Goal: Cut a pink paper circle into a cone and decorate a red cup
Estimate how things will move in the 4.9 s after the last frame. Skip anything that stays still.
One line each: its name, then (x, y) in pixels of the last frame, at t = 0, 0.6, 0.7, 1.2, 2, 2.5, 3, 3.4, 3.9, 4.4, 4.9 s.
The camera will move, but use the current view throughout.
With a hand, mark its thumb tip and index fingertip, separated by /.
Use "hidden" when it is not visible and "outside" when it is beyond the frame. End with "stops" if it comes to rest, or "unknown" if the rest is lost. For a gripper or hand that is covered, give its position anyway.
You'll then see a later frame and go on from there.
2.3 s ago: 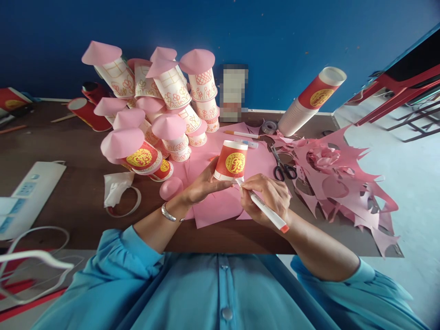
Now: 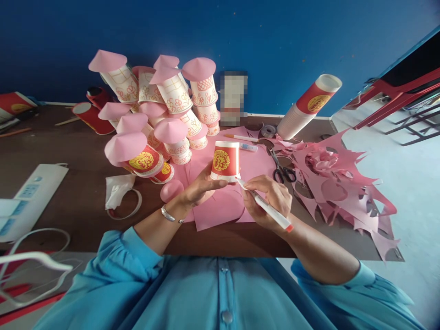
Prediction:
left hand: (229, 182)/(236, 159) (229, 184)/(234, 158) (229, 184)/(234, 160) (230, 186)/(233, 167) (231, 185)/(236, 171) (230, 185)/(234, 165) (230, 186)/(236, 163) (233, 186)/(237, 171) (233, 186)/(238, 165) (232, 186)/(239, 173) (231, 187)/(239, 168)

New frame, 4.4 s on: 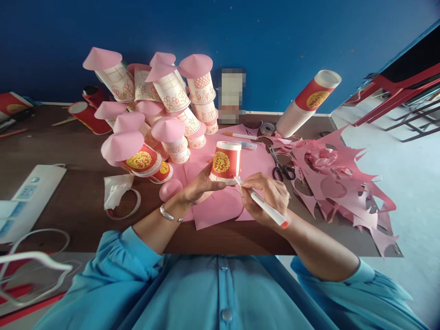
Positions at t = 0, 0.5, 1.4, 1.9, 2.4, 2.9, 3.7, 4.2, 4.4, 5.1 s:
white marker with red end: (264, 205) (265, 205) (266, 205) (265, 206) (264, 206) (266, 205) (272, 199) (265, 195) (262, 199) (265, 206)
left hand: (231, 185)/(237, 172) (230, 185)/(238, 166) (226, 185)/(233, 168) (228, 184)/(234, 166) (228, 184)/(234, 163) (229, 186)/(235, 165) (222, 180)/(231, 170) (222, 177)/(232, 159) (228, 183)/(232, 158) (231, 182)/(236, 163)
right hand: (242, 185)/(242, 190) (244, 184)/(243, 188) (245, 183)/(244, 189) (244, 185)/(243, 191) (243, 185)/(242, 191) (243, 185)/(244, 192) (248, 184)/(250, 183) (245, 183)/(246, 175) (241, 185)/(243, 179) (243, 187)/(244, 190)

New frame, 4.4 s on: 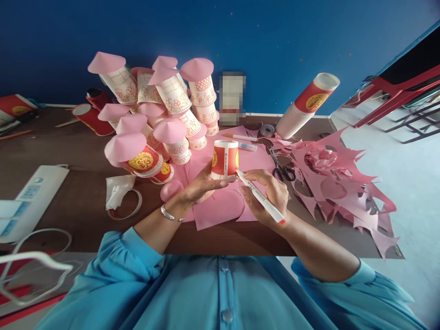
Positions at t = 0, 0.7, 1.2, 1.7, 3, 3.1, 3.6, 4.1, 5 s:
white marker with red end: (262, 199) (266, 206) stops
left hand: (229, 184)/(233, 159) (232, 183)/(236, 164) stops
right hand: (242, 186)/(243, 179) (243, 188)/(244, 191) (242, 189)/(241, 194) (242, 189)/(242, 195) (243, 188)/(242, 195) (243, 188)/(243, 195) (241, 189)/(241, 195) (243, 187)/(242, 193) (245, 185)/(245, 193)

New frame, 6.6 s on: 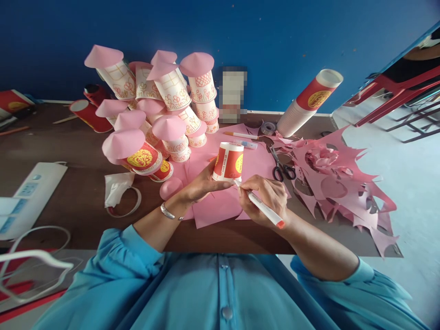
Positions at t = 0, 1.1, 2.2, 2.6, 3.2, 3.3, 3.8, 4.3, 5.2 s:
white marker with red end: (261, 206) (262, 205) (267, 194) (266, 203) (263, 206) stops
left hand: (235, 184)/(236, 162) (237, 185)/(237, 165) (227, 176)/(237, 161) (233, 181)/(238, 165) (230, 181)/(235, 163) stops
right hand: (244, 187)/(243, 193) (242, 187)/(242, 194) (247, 178)/(248, 174) (243, 187)/(247, 185) (243, 187)/(243, 191) stops

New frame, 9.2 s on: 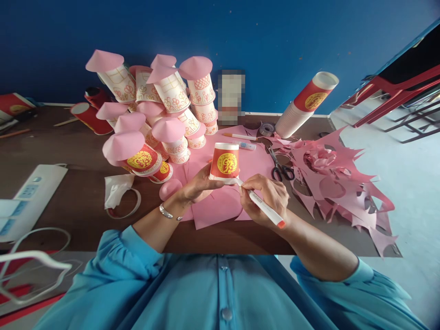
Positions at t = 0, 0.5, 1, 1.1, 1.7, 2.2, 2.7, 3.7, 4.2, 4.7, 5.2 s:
white marker with red end: (261, 205) (260, 207) (260, 207) (260, 207) (266, 200) (269, 193) (262, 196) (259, 205) (259, 206) (258, 206) (251, 203)
left hand: (229, 183)/(236, 164) (229, 183)/(236, 167) (231, 183)/(238, 173) (232, 183)/(239, 172) (233, 186)/(238, 171) (222, 178)/(227, 153) (223, 178)/(230, 155) (230, 181)/(233, 152) (230, 181)/(234, 157) (230, 180)/(232, 155) (232, 175)/(216, 153)
right hand: (243, 185)/(244, 193) (242, 187)/(242, 194) (243, 189)/(242, 195) (242, 189)/(242, 195) (243, 187)/(247, 193) (247, 180)/(252, 179) (242, 183)/(242, 179) (238, 191)/(238, 188) (239, 190)/(238, 192) (239, 190)/(237, 191) (233, 192)/(234, 188)

